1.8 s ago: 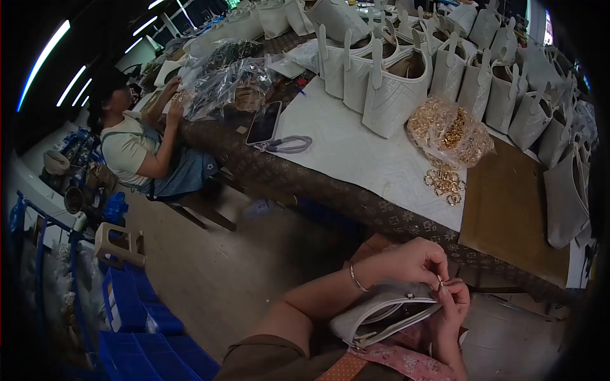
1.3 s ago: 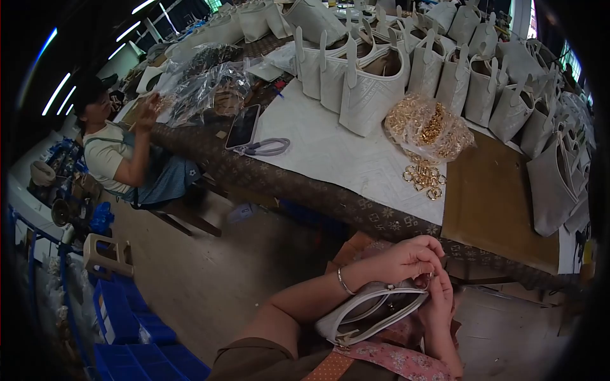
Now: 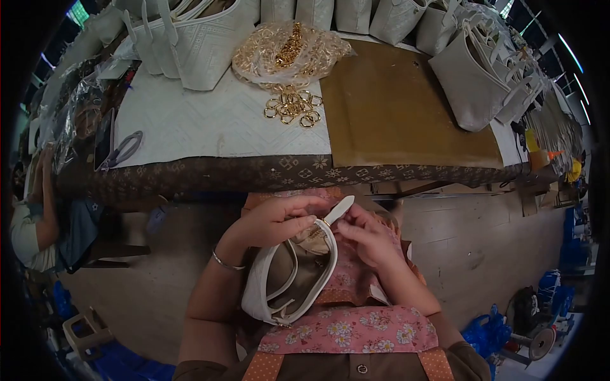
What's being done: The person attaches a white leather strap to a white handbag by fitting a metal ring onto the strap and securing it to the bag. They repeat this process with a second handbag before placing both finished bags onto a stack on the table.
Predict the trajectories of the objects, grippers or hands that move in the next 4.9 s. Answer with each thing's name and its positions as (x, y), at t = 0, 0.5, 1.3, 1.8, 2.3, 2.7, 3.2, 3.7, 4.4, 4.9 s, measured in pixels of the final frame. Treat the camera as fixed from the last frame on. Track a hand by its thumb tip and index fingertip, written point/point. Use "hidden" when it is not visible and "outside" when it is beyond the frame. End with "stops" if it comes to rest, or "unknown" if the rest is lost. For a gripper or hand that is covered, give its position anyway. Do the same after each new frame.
gold metal ring: (321, 222) (320, 220) (326, 218) (329, 220) (336, 220) (333, 217) (332, 220) (331, 218) (333, 219) (343, 236)
left hand: (312, 224)/(328, 208) (316, 215)/(327, 210) (317, 219)/(326, 213) (319, 241)/(332, 210) (314, 244)/(315, 229) (312, 242)/(314, 227) (310, 242)/(313, 230) (316, 240)/(317, 228) (322, 223)/(322, 223) (323, 240)/(336, 229)
right hand: (336, 226)/(331, 215) (334, 229)/(335, 223) (322, 224)/(331, 222) (325, 225)/(333, 221) (326, 225)/(330, 229) (324, 225)/(329, 229) (318, 241)/(323, 230) (318, 232)/(322, 231) (318, 238)/(317, 236) (328, 267)/(319, 224)

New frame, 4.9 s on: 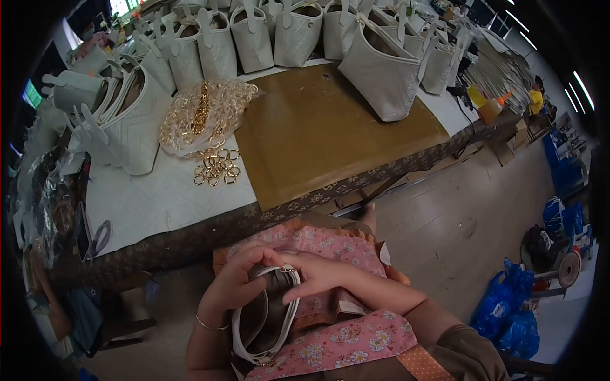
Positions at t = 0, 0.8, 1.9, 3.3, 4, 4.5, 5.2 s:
white leather handbag: (265, 312) (242, 278) (340, 111) stops
white leather handbag: (133, 131) (133, 131) (138, 126) (249, 310) (250, 320) (253, 319) (237, 317)
gold metal ring: hidden hidden hidden hidden (245, 250) (254, 256) (242, 265)
left hand: (270, 278)/(277, 266) (196, 283)/(181, 269) (131, 149)/(109, 150) (233, 183)/(230, 178) (237, 247)/(237, 248) (259, 266)/(259, 253) (229, 254)/(233, 229)
right hand: (286, 300)/(265, 265) (277, 298)/(268, 265) (406, 161)/(419, 144) (271, 251)/(272, 247) (256, 268)/(261, 257) (265, 267)/(265, 262) (259, 297)/(253, 264)

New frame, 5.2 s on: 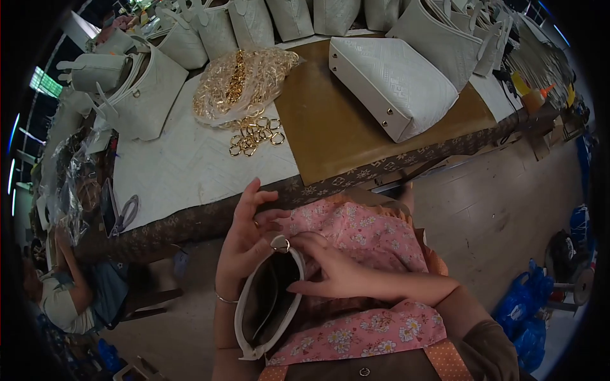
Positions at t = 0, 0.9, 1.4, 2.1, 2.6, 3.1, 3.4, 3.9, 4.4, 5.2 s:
white leather handbag: (270, 298) (288, 298) (288, 302) (287, 302) (289, 300) (289, 300) (289, 300) (289, 300) (292, 298) (276, 263)
gold metal ring: (280, 244) hidden hidden (305, 239) (313, 241) (315, 243) (315, 244) (314, 239) (316, 239) (318, 246)
left hand: (267, 232)/(273, 205) (294, 241)/(305, 232) (296, 238)/(306, 230) (296, 242)/(306, 234) (301, 263)/(305, 236) (302, 266)/(301, 252) (300, 268)/(300, 254) (302, 266)/(303, 252) (303, 250)/(304, 250) (235, 293)/(211, 268)
right hand: (296, 279)/(292, 242) (315, 242)/(311, 234) (309, 255)/(312, 247) (303, 253)/(311, 240) (311, 249)/(311, 246) (309, 253)/(315, 253) (309, 254)/(313, 247) (313, 251)/(315, 250) (308, 263)/(306, 258) (308, 249)/(298, 229)

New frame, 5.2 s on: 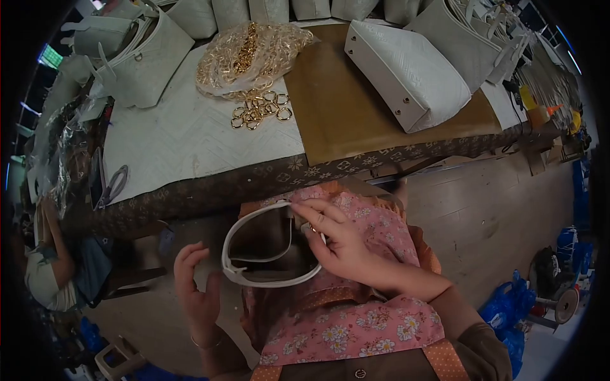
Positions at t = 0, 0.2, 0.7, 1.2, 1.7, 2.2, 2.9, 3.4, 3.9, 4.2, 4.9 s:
white leather handbag: (273, 247) (257, 261) (245, 297) (269, 291) (274, 294) (275, 301) (278, 305) (279, 304) (266, 292) (276, 283) (280, 285)
gold metal ring: (318, 231) (290, 267) (267, 301) (243, 334) hidden hidden hidden hidden (253, 340) (269, 322) (269, 326)
gold metal ring: hidden hidden hidden hidden (261, 165) (290, 245) (301, 243) (298, 243) (295, 243) (298, 240) (307, 233)
left hand: (225, 276)/(201, 248) (246, 279)/(225, 252) (228, 270)/(229, 243) (234, 121)/(225, 115) (273, 167)/(267, 161) (284, 253)/(290, 238) (306, 255)/(302, 244) (299, 236)/(297, 237) (277, 235)/(279, 200) (276, 242)/(286, 196) (300, 253)/(280, 236)
right hand: (307, 234)/(300, 211) (291, 287)/(275, 248) (295, 293)/(273, 257) (305, 247)/(290, 244) (301, 238)/(305, 227) (300, 252)/(306, 243) (312, 248)/(318, 245) (309, 232)/(300, 228) (292, 271)/(286, 231) (312, 267)/(299, 236) (320, 221)/(314, 211)

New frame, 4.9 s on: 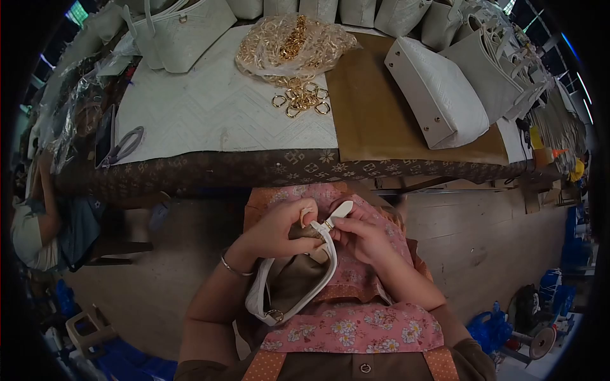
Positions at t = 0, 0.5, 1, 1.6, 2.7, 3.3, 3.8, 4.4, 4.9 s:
gold metal ring: (327, 226) hidden hidden hidden (336, 222) (336, 226) (332, 226) (330, 232) (323, 297)
left hand: (318, 245)/(301, 225) (328, 244)/(304, 222) (313, 244)/(307, 227) (311, 248)/(308, 228) (316, 252)/(312, 227) (318, 251)/(313, 229) (323, 234)/(321, 226) (321, 234)/(324, 226) (272, 280)/(279, 276)
right hand: (341, 216)/(335, 206) (336, 235)/(337, 231) (328, 236)/(333, 227) (322, 236)/(331, 228) (331, 229)/(323, 235) (324, 234)/(323, 239) (317, 244)/(320, 241) (327, 244)/(325, 242) (331, 286)/(309, 253)

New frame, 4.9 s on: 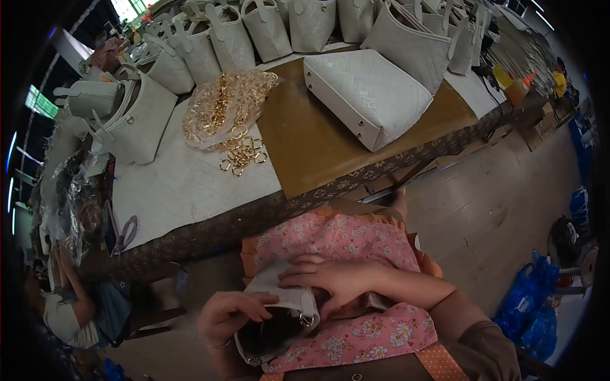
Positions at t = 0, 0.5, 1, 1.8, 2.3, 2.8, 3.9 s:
white leather handbag: (276, 314) (425, 64) (375, 61) stops
white leather handbag: (141, 122) (141, 122) (145, 124) (260, 288) (286, 292) (286, 282) (282, 303)
gold metal ring: (306, 320) (331, 218) (355, 82) stops
gold metal ring: hidden hidden hidden hidden hidden (237, 200) (279, 244)
left hand: (255, 315)/(257, 311) (120, 172)/(110, 168) (138, 148)/(129, 153) (241, 343)/(241, 330) (218, 201)/(219, 183) (226, 191)/(231, 193) (279, 251)/(275, 239)
right hand: (317, 308)/(286, 285) (480, 164)/(495, 121) (403, 125)/(398, 93) (287, 242)/(283, 234) (293, 240)/(296, 243) (283, 241)/(284, 236) (291, 255)/(296, 253)

